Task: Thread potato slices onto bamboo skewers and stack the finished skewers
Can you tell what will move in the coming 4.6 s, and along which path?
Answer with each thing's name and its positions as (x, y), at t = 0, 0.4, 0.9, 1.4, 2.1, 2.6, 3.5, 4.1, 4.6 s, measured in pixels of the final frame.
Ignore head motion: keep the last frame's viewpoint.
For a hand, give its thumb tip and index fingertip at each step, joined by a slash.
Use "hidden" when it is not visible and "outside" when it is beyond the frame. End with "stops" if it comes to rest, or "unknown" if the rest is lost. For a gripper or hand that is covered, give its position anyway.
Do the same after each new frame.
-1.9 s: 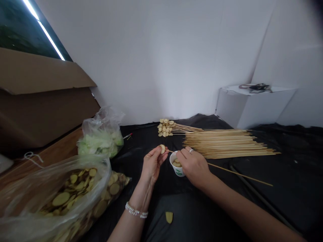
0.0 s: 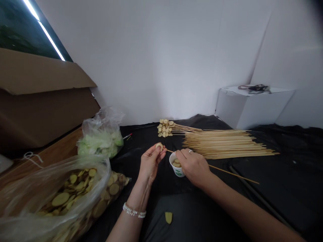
bamboo skewer: (207, 165) (208, 165) (207, 164) (203, 165) (201, 163) (200, 162) (195, 162) (198, 156) (193, 160)
large round potato slice: (159, 147) (160, 147) (161, 147) (160, 146) (160, 146) (159, 146) (169, 149) (178, 144) (173, 148)
left hand: (162, 147)/(161, 144) (163, 147)/(162, 145) (164, 147)/(163, 145) (163, 147)/(162, 145) (163, 147)/(162, 145) (162, 146)/(161, 145) (172, 151)/(171, 148) (177, 155)/(177, 152) (178, 167)/(179, 160)
right hand: (181, 157)/(179, 159) (181, 157)/(179, 161) (181, 155)/(179, 157) (179, 156)/(179, 159) (180, 156)/(180, 159) (181, 156)/(179, 157) (179, 158)/(176, 158) (184, 147)/(185, 151) (179, 152)/(179, 156)

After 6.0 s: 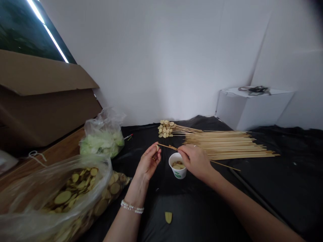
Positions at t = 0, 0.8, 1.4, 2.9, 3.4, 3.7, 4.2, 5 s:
right hand: (180, 151)/(179, 153) (180, 153)/(177, 154) (181, 154)/(178, 155) (181, 155)/(178, 156) (181, 155)/(178, 157) (181, 156)/(179, 158) (181, 158)/(179, 159) (181, 156)/(180, 160)

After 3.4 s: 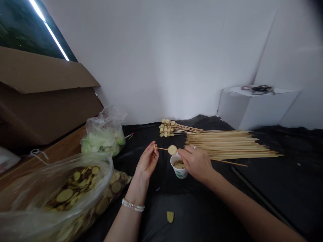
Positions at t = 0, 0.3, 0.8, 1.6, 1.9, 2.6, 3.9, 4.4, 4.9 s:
bamboo skewer: (200, 157) (201, 157) (203, 160) (204, 159) (206, 162) (204, 161) (207, 167) (206, 166) (203, 160)

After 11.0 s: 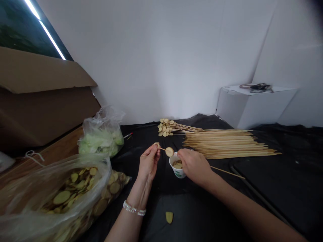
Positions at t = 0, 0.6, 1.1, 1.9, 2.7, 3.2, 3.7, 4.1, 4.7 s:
bamboo skewer: (199, 161) (198, 162) (198, 161) (197, 163) (195, 163) (196, 160) (199, 159) (193, 155) (189, 156)
large round potato slice: (169, 152) (169, 152) (170, 152) (168, 154) (167, 152) (169, 148) (177, 147) (175, 143) (173, 147)
small potato slice: (157, 145) (157, 144) (158, 145) (157, 149) (160, 149) (162, 144) (172, 143) (169, 139) (166, 143)
white paper cup: (177, 167) (177, 167) (177, 167) (177, 167) (177, 167) (177, 167) (180, 166) (177, 157) (178, 161)
left hand: (159, 146)/(158, 144) (157, 145)/(157, 143) (158, 145)/(158, 143) (154, 145)/(156, 143) (159, 146)/(161, 145) (164, 146)/(162, 142) (174, 157)/(176, 157) (175, 156)/(176, 153) (179, 162)/(180, 154)
right hand: (181, 155)/(180, 159) (180, 156)/(178, 159) (180, 157)/(178, 159) (179, 159)/(177, 160) (177, 160)/(175, 161) (181, 154)/(179, 156) (183, 151)/(183, 153) (183, 149)/(181, 149) (182, 152)/(179, 154)

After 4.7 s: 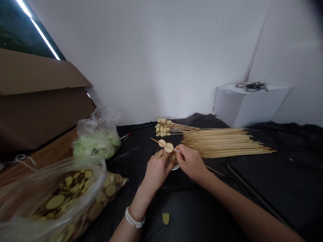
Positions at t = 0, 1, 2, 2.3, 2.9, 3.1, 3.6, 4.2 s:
bamboo skewer: (186, 156) (198, 154) (193, 158) (194, 158) (194, 160) (195, 160) (191, 158) (194, 160)
large round potato slice: (169, 147) (176, 142) (168, 152) (168, 152) (169, 153) (169, 153) (165, 152) (166, 152)
small potato slice: (162, 143) (170, 137) (161, 149) stops
left hand: (176, 162)/(177, 154) (155, 146)/(153, 145) (149, 145)/(149, 144) stops
right hand: (178, 152)/(176, 154) (182, 146)/(180, 147) (177, 154)/(174, 157) (177, 154)/(174, 156) (177, 155)/(176, 159) stops

